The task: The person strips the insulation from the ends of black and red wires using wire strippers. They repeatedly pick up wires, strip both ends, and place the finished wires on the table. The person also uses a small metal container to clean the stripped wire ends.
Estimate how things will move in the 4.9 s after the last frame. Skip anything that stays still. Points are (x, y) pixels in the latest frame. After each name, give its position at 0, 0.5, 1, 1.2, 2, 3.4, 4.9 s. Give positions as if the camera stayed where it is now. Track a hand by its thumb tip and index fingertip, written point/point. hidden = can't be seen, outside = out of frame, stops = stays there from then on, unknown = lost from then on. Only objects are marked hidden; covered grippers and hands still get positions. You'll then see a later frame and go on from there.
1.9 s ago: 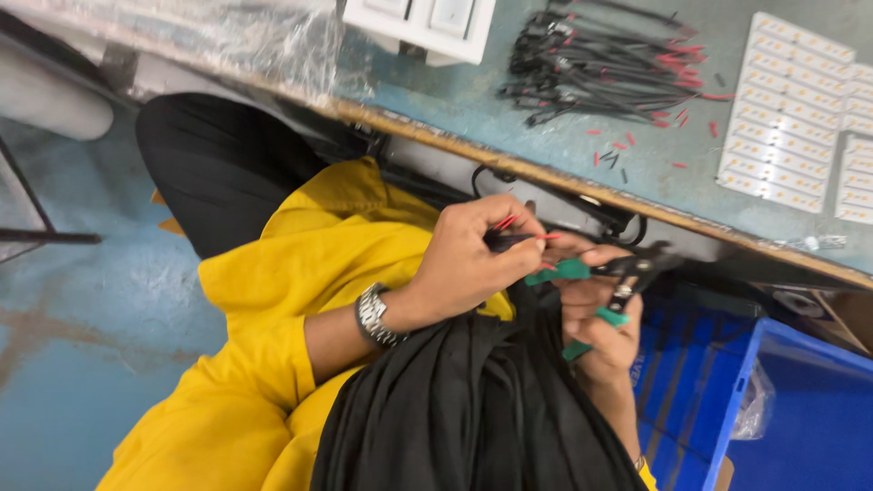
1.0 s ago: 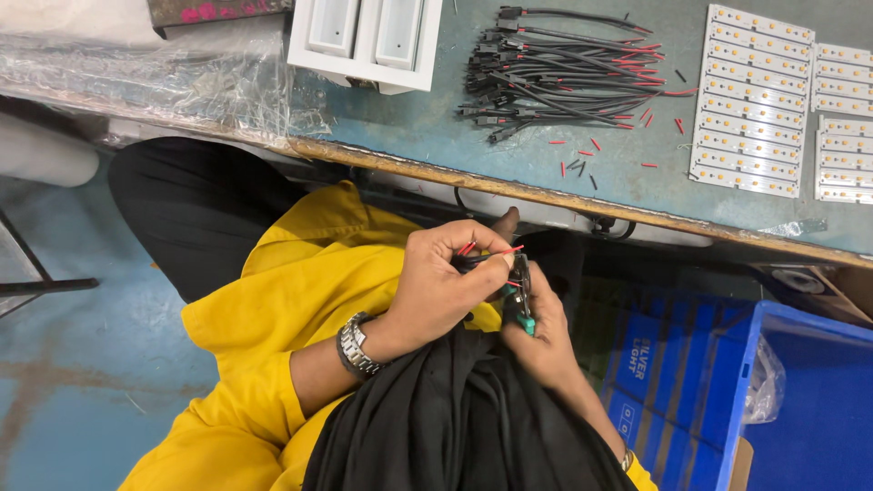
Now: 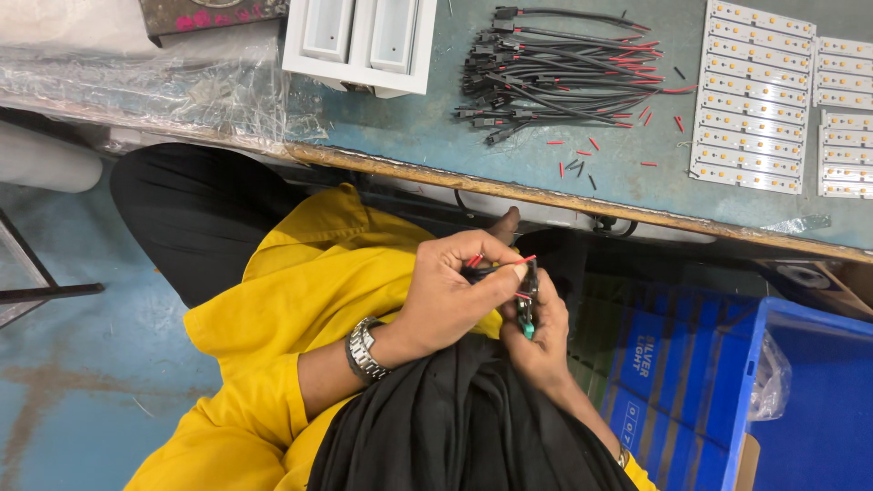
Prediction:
green-handled wire stripper: (527, 300) (614, 304) (538, 305) (536, 303) (535, 298) (547, 301) (617, 297)
small bunch of black and red wires: (486, 271) (482, 272) (490, 272) (488, 270) (486, 267) (491, 276) (522, 264)
left hand: (512, 274)/(516, 274) (513, 273)/(510, 277) (517, 276)/(522, 280) (516, 274)/(518, 281) (513, 271)/(516, 280) (523, 280)/(528, 284) (506, 250)/(510, 263)
right hand: (517, 326)/(511, 293) (591, 345)/(598, 291) (528, 352)/(513, 288) (523, 344)/(507, 281) (531, 333)/(508, 284) (538, 334)/(530, 295) (617, 329)/(582, 269)

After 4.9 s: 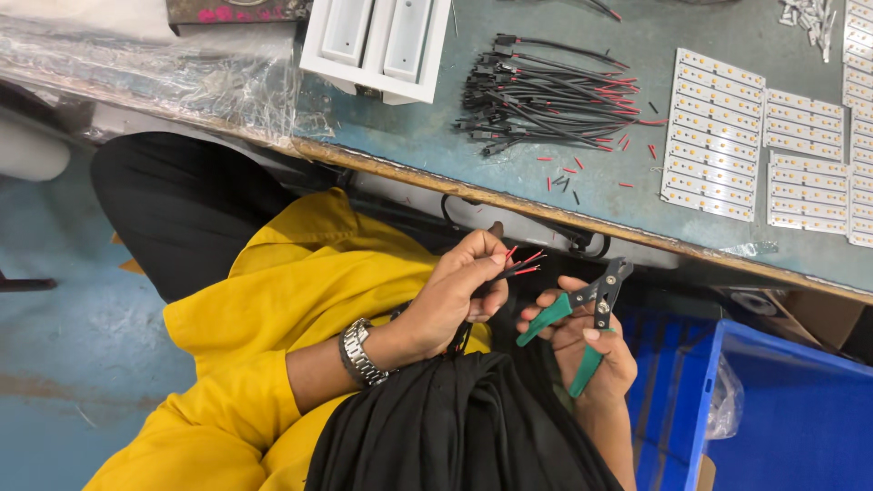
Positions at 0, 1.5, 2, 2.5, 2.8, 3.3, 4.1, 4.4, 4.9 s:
green-handled wire stripper: (595, 306) (619, 311) (617, 311) (585, 304) (560, 285) (548, 296) (533, 310) (528, 295) (500, 291)
small bunch of black and red wires: (510, 269) hidden hidden hidden (490, 235) (461, 246) (457, 246) (447, 250) (461, 258)
right hand: (594, 335)/(563, 279) (611, 342)/(587, 285) (610, 342)/(588, 286) (589, 330)/(554, 279) (548, 316)/(526, 266) (510, 320)/(518, 268) (496, 323)/(510, 281) (497, 325)/(500, 276) (480, 329)/(474, 274)

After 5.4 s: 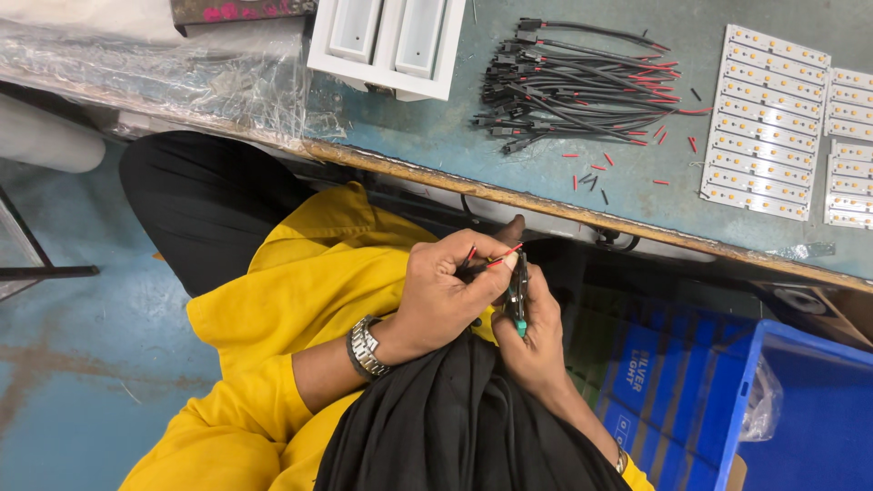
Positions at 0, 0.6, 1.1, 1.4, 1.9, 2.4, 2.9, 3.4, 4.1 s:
green-handled wire stripper: (518, 293) (521, 294) (713, 320) (552, 304) (532, 313) (533, 315) (535, 313) (674, 329) (551, 296)
small bunch of black and red wires: (480, 265) (482, 265) (449, 267) (494, 276) (485, 269) (487, 269) (489, 267) (473, 276) (525, 269)
left hand: (504, 265)/(508, 258) (506, 267)/(508, 263) (498, 268)/(498, 270) (528, 294)/(526, 302) (521, 283)/(518, 295) (521, 284)/(514, 300) (519, 285)/(516, 297) (508, 290)/(499, 303) (523, 270)/(527, 275)
right hand: (508, 313)/(498, 271) (510, 317)/(501, 294) (603, 326)/(634, 285) (539, 349)/(526, 300) (524, 363)/(498, 300) (526, 345)/(507, 308) (527, 346)/(514, 319) (647, 344)/(660, 306) (577, 309)/(535, 284)

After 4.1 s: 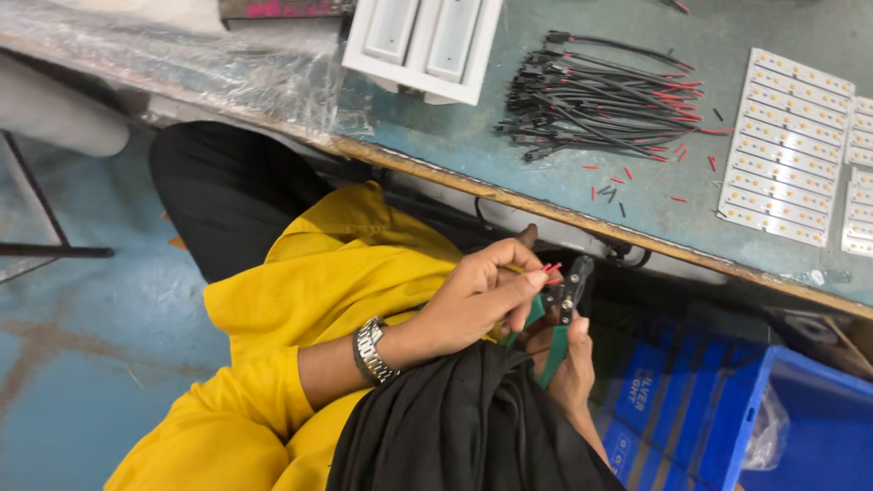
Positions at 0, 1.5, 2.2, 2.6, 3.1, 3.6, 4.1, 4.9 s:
green-handled wire stripper: (562, 306) (624, 338) (604, 296) (548, 302) (550, 303) (552, 301) (553, 299) (580, 325)
small bunch of black and red wires: (540, 276) (549, 265) (522, 255) (521, 260) (519, 262) (519, 260) (521, 259) (539, 291)
left hand: (538, 276)/(541, 281) (552, 277)/(549, 278) (535, 262)/(533, 264) (542, 265)/(543, 267) (542, 265)/(540, 267) (541, 262)/(538, 264) (540, 263)/(540, 263) (563, 292)/(566, 288)
right hand: (588, 320)/(546, 292) (572, 338)/(607, 301) (565, 324)/(583, 272) (521, 343)/(526, 287) (530, 334)/(535, 273) (538, 328)/(534, 281) (541, 329)/(532, 286) (562, 352)/(577, 308)

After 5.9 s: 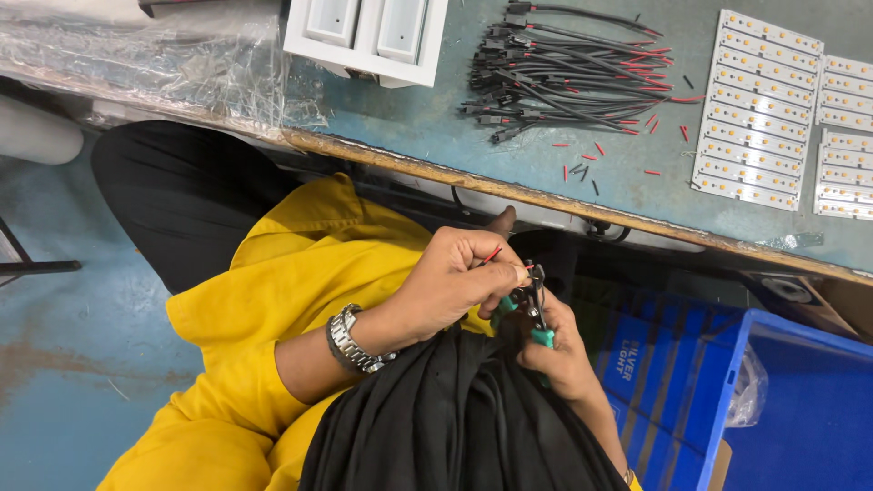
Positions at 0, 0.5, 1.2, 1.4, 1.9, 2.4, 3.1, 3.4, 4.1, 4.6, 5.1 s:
green-handled wire stripper: (535, 304) (534, 303) (548, 313) (770, 335) (646, 292) (582, 319) (611, 300) (621, 307) (606, 305) (533, 285) (533, 286)
small bunch of black and red wires: (491, 261) (490, 258) (495, 264) (454, 265) (492, 266) (511, 245) (524, 215) (524, 210) (499, 216) (501, 228) (505, 236)
left hand: (519, 273)/(517, 290) (516, 272)/(518, 287) (514, 273)/(516, 283) (492, 268)/(491, 282) (517, 268)/(509, 256) (515, 253)/(510, 247) (532, 233)/(545, 242) (544, 234)/(548, 227) (529, 233)/(529, 231) (527, 248)/(524, 246) (535, 255)/(532, 245)
right hand: (527, 354)/(498, 296) (527, 340)/(509, 287) (579, 312)/(570, 286) (720, 331)/(755, 299) (607, 333)/(624, 269) (557, 371)/(546, 297) (574, 346)/(577, 271) (575, 346)/(584, 274) (559, 352)/(565, 275) (515, 341)/(508, 273) (516, 315)/(515, 255)

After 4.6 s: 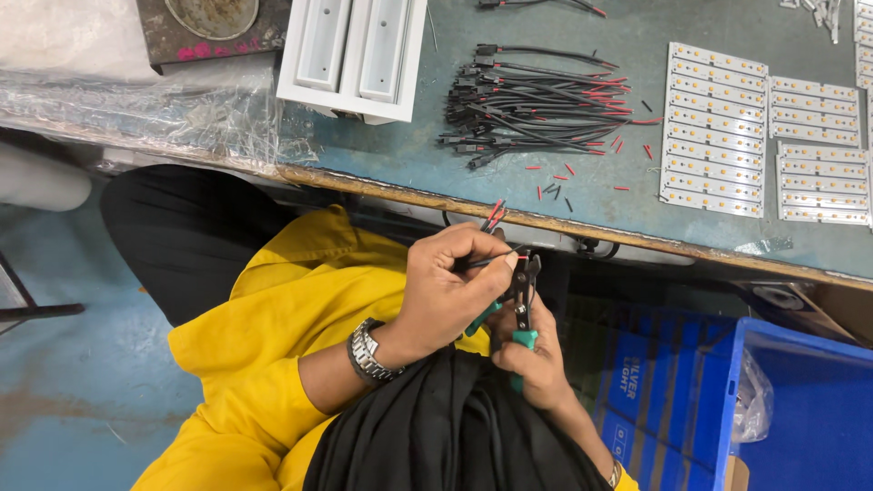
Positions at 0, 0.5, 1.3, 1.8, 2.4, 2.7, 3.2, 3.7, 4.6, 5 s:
green-handled wire stripper: (520, 300) (519, 300) (518, 296) (679, 323) (525, 321) (524, 321) (525, 318) (543, 323) (725, 261) (551, 13)
small bunch of black and red wires: (482, 245) (485, 252) (485, 244) (482, 254) (501, 256) (501, 256) (503, 257) (505, 262) (509, 241) (358, 253)
left hand: (506, 262)/(504, 261) (513, 268)/(511, 259) (505, 264)/(505, 260) (508, 252)/(507, 258) (506, 286)/(505, 296) (504, 281)/(503, 296) (507, 283)/(509, 294) (506, 284)/(506, 286) (516, 271)/(521, 261) (355, 275)/(375, 254)
right hand: (505, 355)/(495, 289) (504, 330)/(499, 272) (501, 326)/(498, 287) (623, 334)/(638, 283) (519, 372)/(494, 303) (518, 369)/(494, 312) (513, 354)/(501, 317) (563, 336)/(571, 302) (664, 313)/(697, 223) (526, 62)/outside

